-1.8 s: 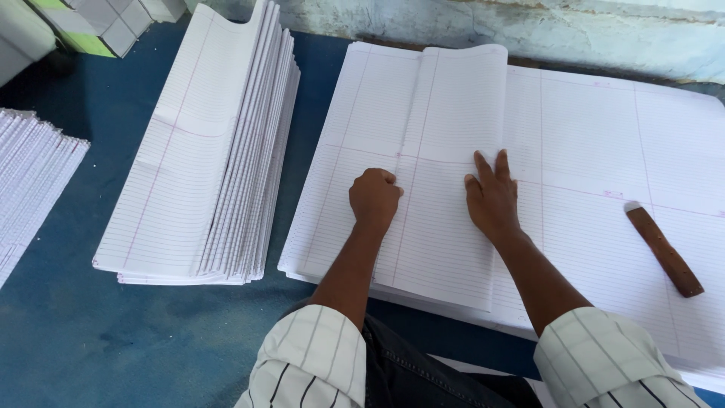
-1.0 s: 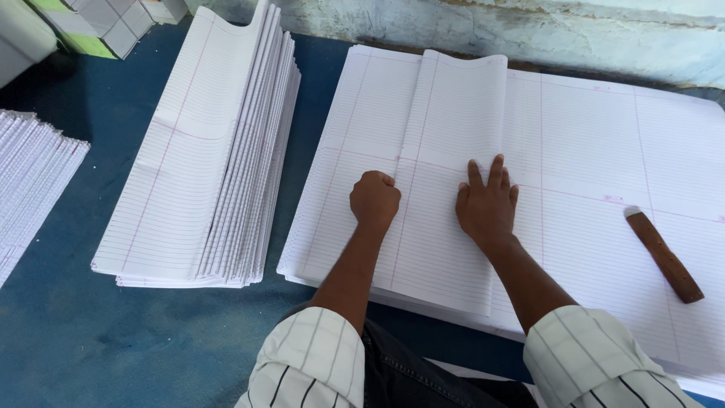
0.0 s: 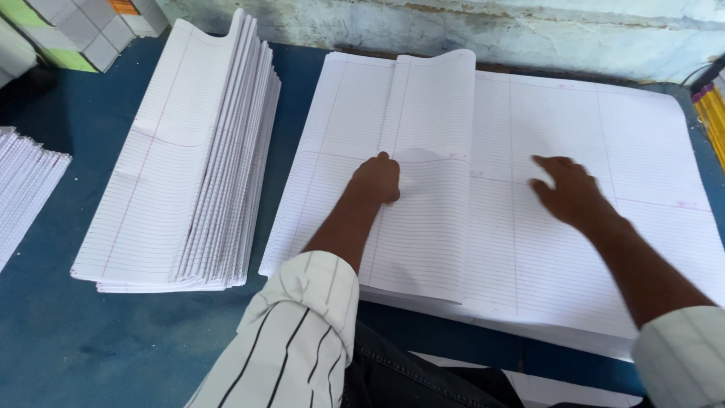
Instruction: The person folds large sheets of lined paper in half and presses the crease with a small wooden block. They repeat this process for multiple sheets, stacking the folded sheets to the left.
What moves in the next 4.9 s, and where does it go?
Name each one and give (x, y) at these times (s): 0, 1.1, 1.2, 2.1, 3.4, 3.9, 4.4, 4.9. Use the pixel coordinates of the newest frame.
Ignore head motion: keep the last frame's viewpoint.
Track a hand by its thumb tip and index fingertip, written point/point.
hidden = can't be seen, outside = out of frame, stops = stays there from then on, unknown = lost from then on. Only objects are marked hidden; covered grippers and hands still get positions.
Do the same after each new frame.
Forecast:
small wooden block: hidden (528, 190) (502, 186) (467, 204) (468, 74) (473, 62) (470, 97) (473, 160)
left hand: (387, 198)/(385, 184) (406, 221)/(406, 163) (406, 222)/(406, 163) (406, 223)/(402, 168) (403, 227)/(403, 166) (401, 229)/(401, 168) (401, 229)/(402, 166) (405, 230)/(399, 172)
right hand: (531, 183)/(535, 159) (534, 200)/(529, 188) (508, 197)/(497, 173) (471, 222)/(465, 200) (473, 95)/(475, 79) (475, 83)/(482, 68) (470, 119)/(471, 103) (469, 177)/(466, 156)

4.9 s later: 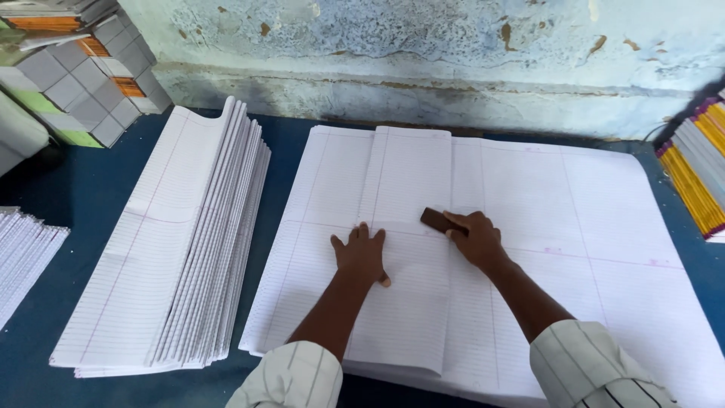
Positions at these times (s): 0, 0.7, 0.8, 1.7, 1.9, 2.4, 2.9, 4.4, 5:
small wooden block: (443, 223) (440, 298) (440, 311) (455, 368) (474, 338) (704, 314) outside outside outside
folded lined paper sheets: (404, 238) (404, 230) (404, 231) (407, 230) (406, 229) (406, 228) (402, 233) (406, 196) (378, 225)
left hand: (387, 288)/(381, 231) (386, 273)/(370, 260) (387, 273)/(371, 261) (388, 271)/(373, 266) (387, 271)/(372, 264) (386, 271)/(371, 262) (429, 292)/(419, 281) (416, 193)/(407, 174) (337, 234)/(339, 224)
right hand: (448, 234)/(444, 214) (447, 305)/(439, 281) (449, 316)/(440, 292) (464, 367)/(445, 343) (480, 340)/(472, 319) (687, 306)/(686, 292) outside (472, 242)/(470, 250) (406, 260)/(419, 262)

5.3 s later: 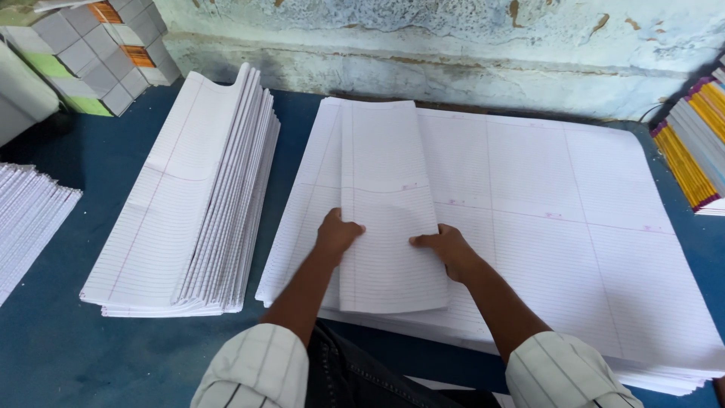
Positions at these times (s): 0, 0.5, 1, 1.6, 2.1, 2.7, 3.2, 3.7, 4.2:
folded lined paper sheets: (387, 204) (372, 178) (248, 135) (198, 178) (196, 183) (177, 181) stops
bunch of large lined paper sheets: (498, 221) (498, 221) (498, 221) (498, 221) (498, 221) (498, 221) (498, 221) (498, 221) (464, 227)
left hand: (364, 225)/(343, 212) (336, 198)/(326, 168) (196, 160)/(181, 129) (133, 202)/(118, 177) (142, 203)/(127, 179) (234, 161)/(216, 145) (395, 226)/(384, 208) (479, 293)/(468, 273) (523, 306)/(525, 296)
right hand: (409, 238)/(422, 234) (381, 212)/(398, 200) (245, 180)/(265, 157) (170, 221)/(198, 197) (171, 230)/(213, 189) (301, 190)/(333, 170) (461, 234)/(474, 223) (626, 284)/(636, 277) (699, 333)/(709, 334)

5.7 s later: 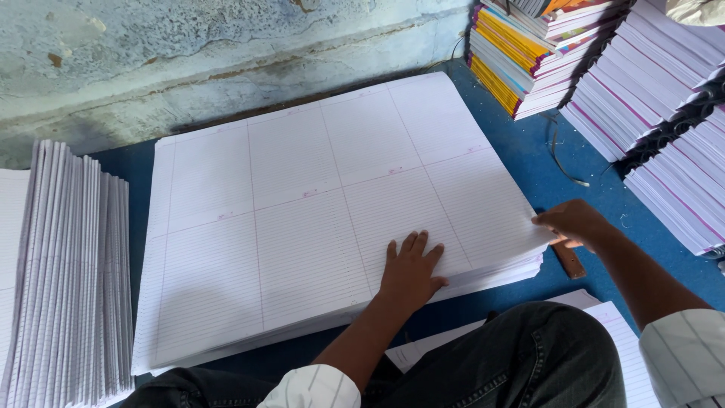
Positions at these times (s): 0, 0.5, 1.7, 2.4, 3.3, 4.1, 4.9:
left hand: (450, 283)/(439, 246) (450, 281)/(437, 244) (552, 270)/(527, 235) (449, 222)/(421, 195) (450, 289)/(439, 245) (453, 283)/(440, 250) (483, 233)/(481, 224)
right hand: (534, 222)/(544, 227) (534, 227)/(535, 225) (532, 227)/(541, 232) (532, 230)/(543, 231) (544, 229)/(550, 232) stops

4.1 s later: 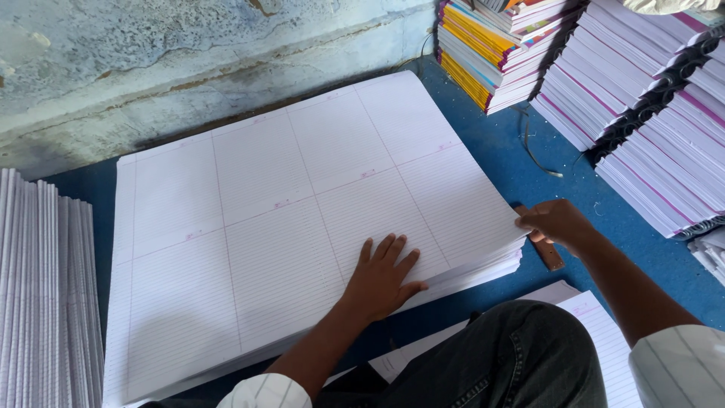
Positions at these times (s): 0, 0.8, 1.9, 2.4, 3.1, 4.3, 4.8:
bunch of large lined paper sheets: (310, 215) (312, 213) (312, 211) (312, 206) (322, 193) stops
left hand: (427, 285)/(414, 251) (455, 231)/(454, 221) (464, 203)/(455, 199) (432, 175)/(437, 181) (394, 155)/(412, 158) (405, 126)/(406, 138) (437, 132)/(421, 141)
right hand: (518, 222)/(525, 222) (518, 222)/(522, 222) (520, 223)/(525, 239) (499, 236)/(506, 237) (496, 251)/(500, 251) (505, 253)/(498, 251) (505, 254)/(498, 252)

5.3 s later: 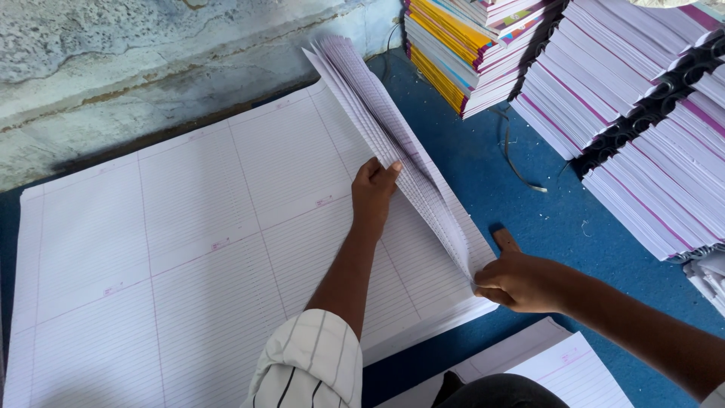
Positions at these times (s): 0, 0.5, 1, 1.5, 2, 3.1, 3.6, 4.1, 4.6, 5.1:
bunch of large lined paper sheets: (270, 232) (270, 231) (271, 232) (270, 232) (270, 231) (268, 232) (262, 234) (263, 236) (265, 237) (265, 248)
left hand: (402, 163)/(393, 164) (400, 177)/(362, 146) (414, 169)/(398, 168) (413, 170)/(405, 168) (409, 175)/(396, 161) (407, 176)/(408, 183) (402, 174)/(405, 184) (392, 171)/(396, 184) (393, 169)/(389, 163) (412, 180)/(389, 157)
right hand: (484, 302)/(479, 298) (485, 301)/(481, 297) (484, 302)/(478, 297) (483, 302)/(478, 298) (483, 303)/(478, 298) (479, 298)/(481, 298) (432, 202)/(445, 212) (447, 217)/(458, 223) (451, 204)/(459, 215) (454, 215)/(457, 209)

